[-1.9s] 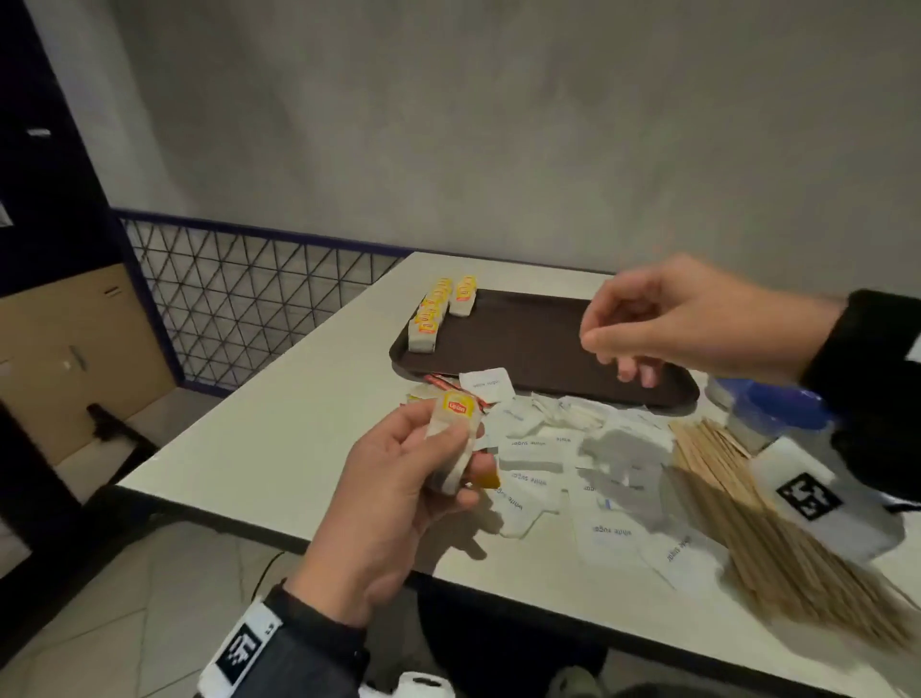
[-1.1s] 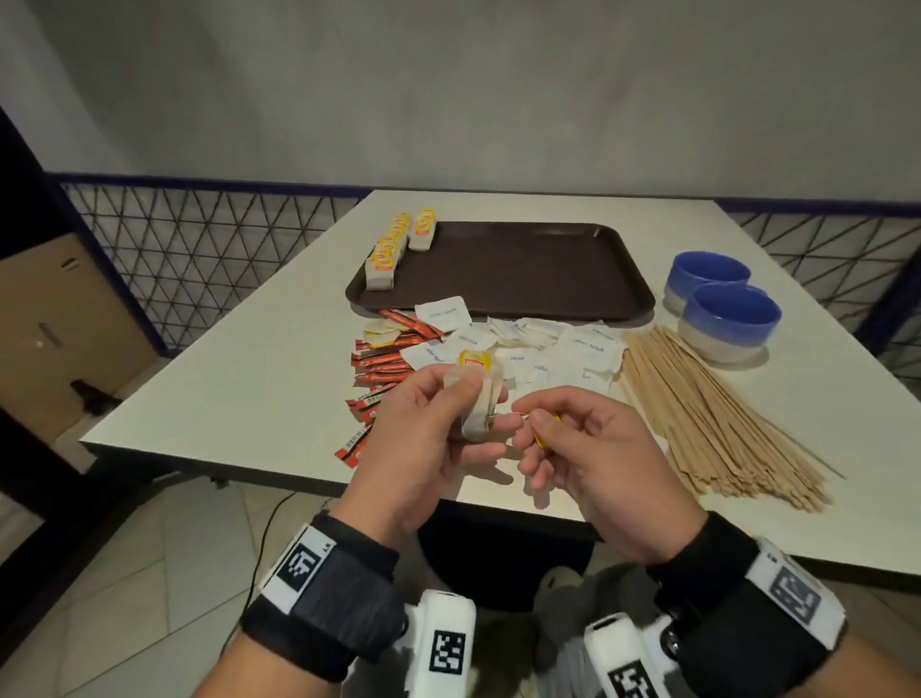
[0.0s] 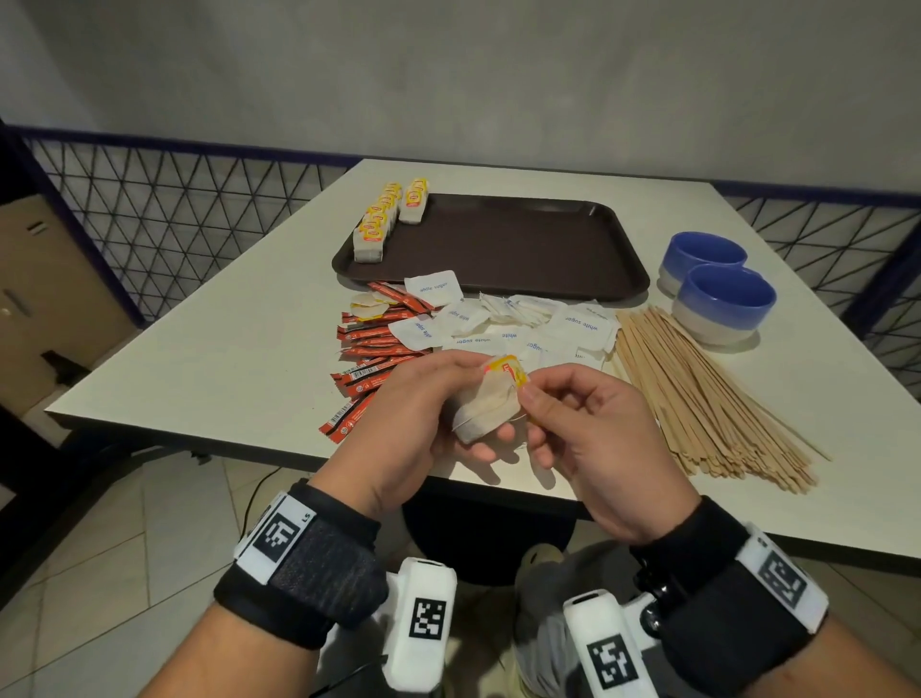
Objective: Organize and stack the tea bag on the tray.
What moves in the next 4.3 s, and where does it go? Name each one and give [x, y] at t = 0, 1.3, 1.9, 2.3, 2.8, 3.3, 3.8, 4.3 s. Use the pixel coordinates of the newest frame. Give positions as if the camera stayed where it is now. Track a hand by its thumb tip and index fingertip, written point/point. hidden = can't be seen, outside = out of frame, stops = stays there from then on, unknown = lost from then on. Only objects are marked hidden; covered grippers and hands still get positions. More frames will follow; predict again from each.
left hand: [477, 373]/[503, 371] [497, 391]/[488, 355] [500, 383]/[499, 375] [508, 413]/[500, 372] [506, 412]/[499, 375] [505, 407]/[496, 377] [504, 394]/[497, 374] [497, 405]/[491, 358]
right hand: [526, 393]/[520, 393] [547, 409]/[531, 364] [547, 385]/[540, 364] [550, 383]/[565, 398] [547, 384]/[545, 387] [541, 401]/[524, 382] [516, 402]/[512, 372] [525, 399]/[525, 371]

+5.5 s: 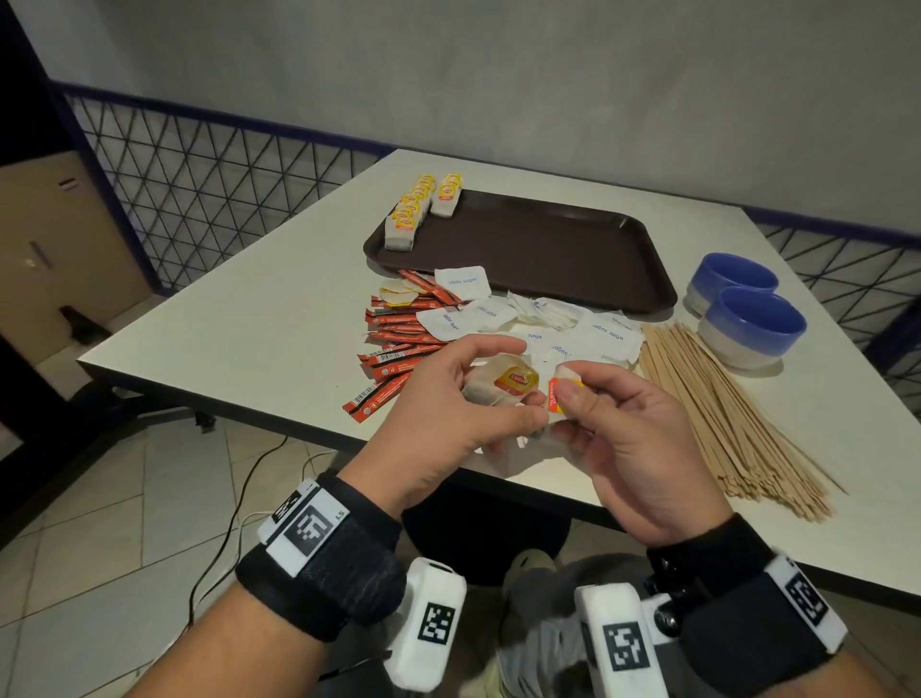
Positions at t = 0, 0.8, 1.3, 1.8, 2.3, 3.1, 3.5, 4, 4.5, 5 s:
stack of yellow-tagged tea bags: [518, 386] [517, 390] [518, 390] [510, 380] [500, 396] [488, 366] [494, 366] [531, 343] [532, 349] [534, 350]
left hand: [546, 418]/[530, 346] [546, 413]/[530, 358] [546, 415]/[533, 358] [529, 393]/[516, 339] [471, 333]/[503, 336] [483, 376]/[482, 326] [487, 375]/[491, 324] [521, 384]/[517, 336] [532, 379]/[530, 334] [504, 356]/[524, 329]
right hand: [565, 395]/[557, 371] [552, 399]/[553, 382] [545, 402]/[555, 378] [561, 406]/[560, 374] [522, 399]/[502, 364] [489, 333]/[506, 321] [492, 357]/[499, 363] [532, 337]/[524, 344] stops

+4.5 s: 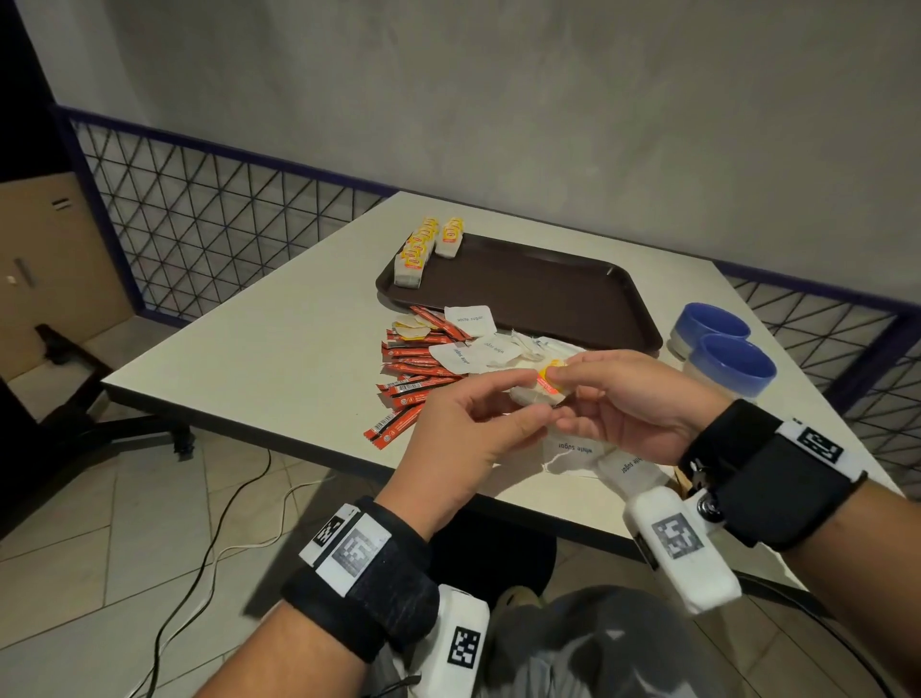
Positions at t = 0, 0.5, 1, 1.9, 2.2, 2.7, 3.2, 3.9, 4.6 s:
stack of yellow-tagged tea bags: [544, 384] [545, 385] [529, 375] [551, 382] [547, 383] [546, 390] [537, 386] [537, 375] [511, 379]
left hand: [546, 412]/[543, 371] [518, 390]/[537, 366] [538, 415]/[547, 385] [525, 397]/[528, 389] [521, 399]/[528, 389] [508, 398]/[519, 378] [550, 425]/[519, 362] [514, 383]/[505, 344] [498, 379]/[497, 346]
right hand: [543, 376]/[532, 381] [546, 375]/[536, 380] [535, 369]/[535, 375] [555, 375]/[544, 385] [553, 373]/[538, 380] [553, 379]/[540, 382] [550, 374]/[537, 381] [548, 377]/[540, 374] [522, 389]/[521, 386]

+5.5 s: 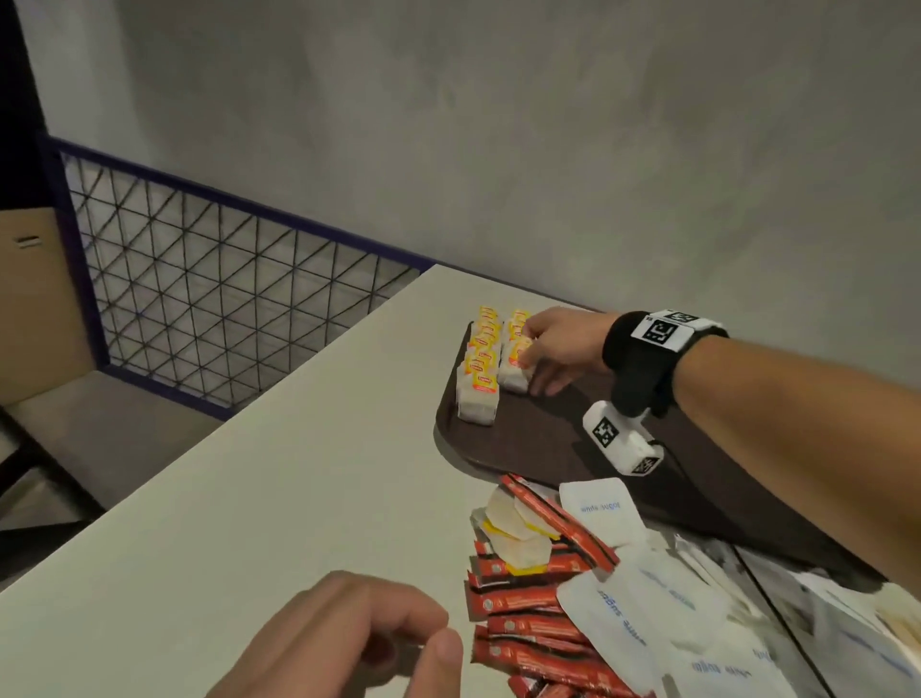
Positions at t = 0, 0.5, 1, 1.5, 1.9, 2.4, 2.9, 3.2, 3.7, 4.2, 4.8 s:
stack of yellow-tagged tea bags: [518, 530] [518, 530] [518, 530] [506, 524] [506, 522] [507, 517] [559, 478] [694, 504] outside outside outside

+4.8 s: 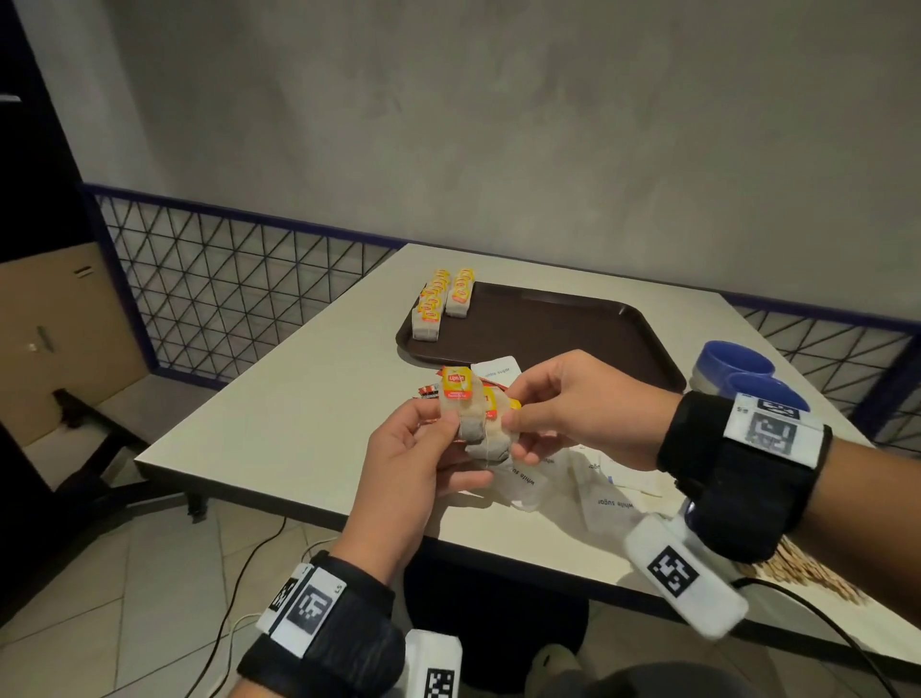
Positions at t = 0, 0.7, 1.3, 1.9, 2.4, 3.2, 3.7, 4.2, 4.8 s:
stack of yellow-tagged tea bags: [476, 412] [481, 423] [470, 313] [453, 309] stops
left hand: [453, 413]/[467, 419] [469, 423]/[480, 416] [352, 387]/[367, 382] [363, 408]/[357, 407] [352, 412]/[364, 404] [359, 409]/[366, 403] [355, 418]/[371, 409] [356, 417]/[370, 409] [365, 408]/[371, 404]
right hand: [508, 425]/[500, 428] [499, 423]/[488, 423] [486, 319]/[482, 305] [469, 314]/[465, 306] [455, 315]/[462, 311] [461, 315]/[467, 308] [448, 316]/[463, 312] [457, 319]/[464, 301] [459, 315]/[460, 302]

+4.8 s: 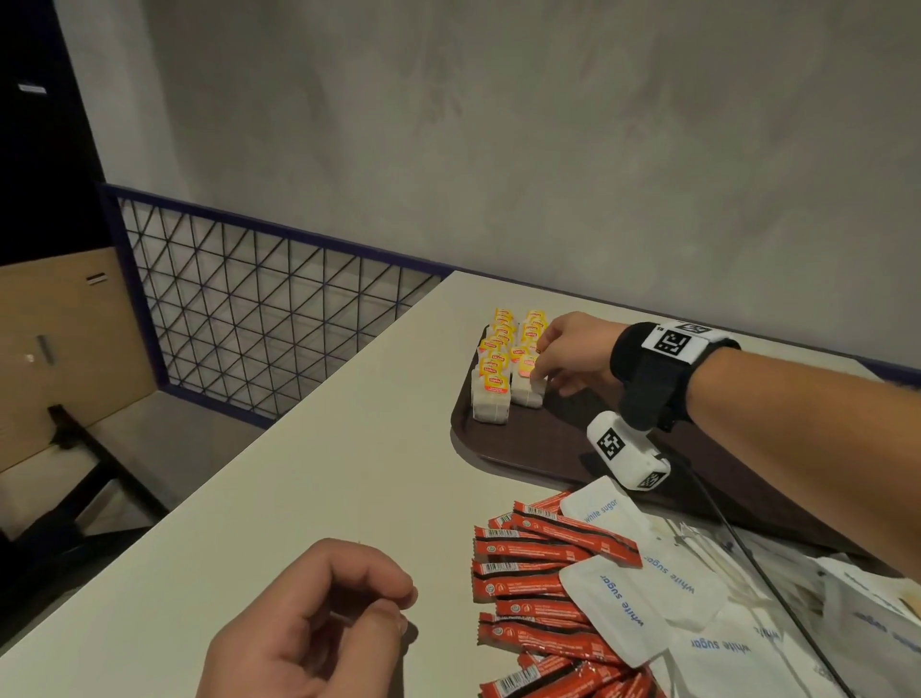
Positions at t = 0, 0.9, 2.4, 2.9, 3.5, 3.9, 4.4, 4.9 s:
left hand: [414, 625]/[426, 612] [408, 639]/[424, 608] [390, 627]/[419, 618] [392, 635]/[422, 616] [390, 631]/[422, 610] [387, 631]/[420, 607] [393, 634]/[424, 609] [391, 637]/[426, 608]
right hand: [535, 382]/[536, 363] [520, 374]/[520, 354] [529, 381]/[523, 350] [532, 414]/[532, 348] [510, 377]/[523, 379] [507, 406]/[512, 405] [545, 402]/[546, 406] [548, 389]/[555, 394]

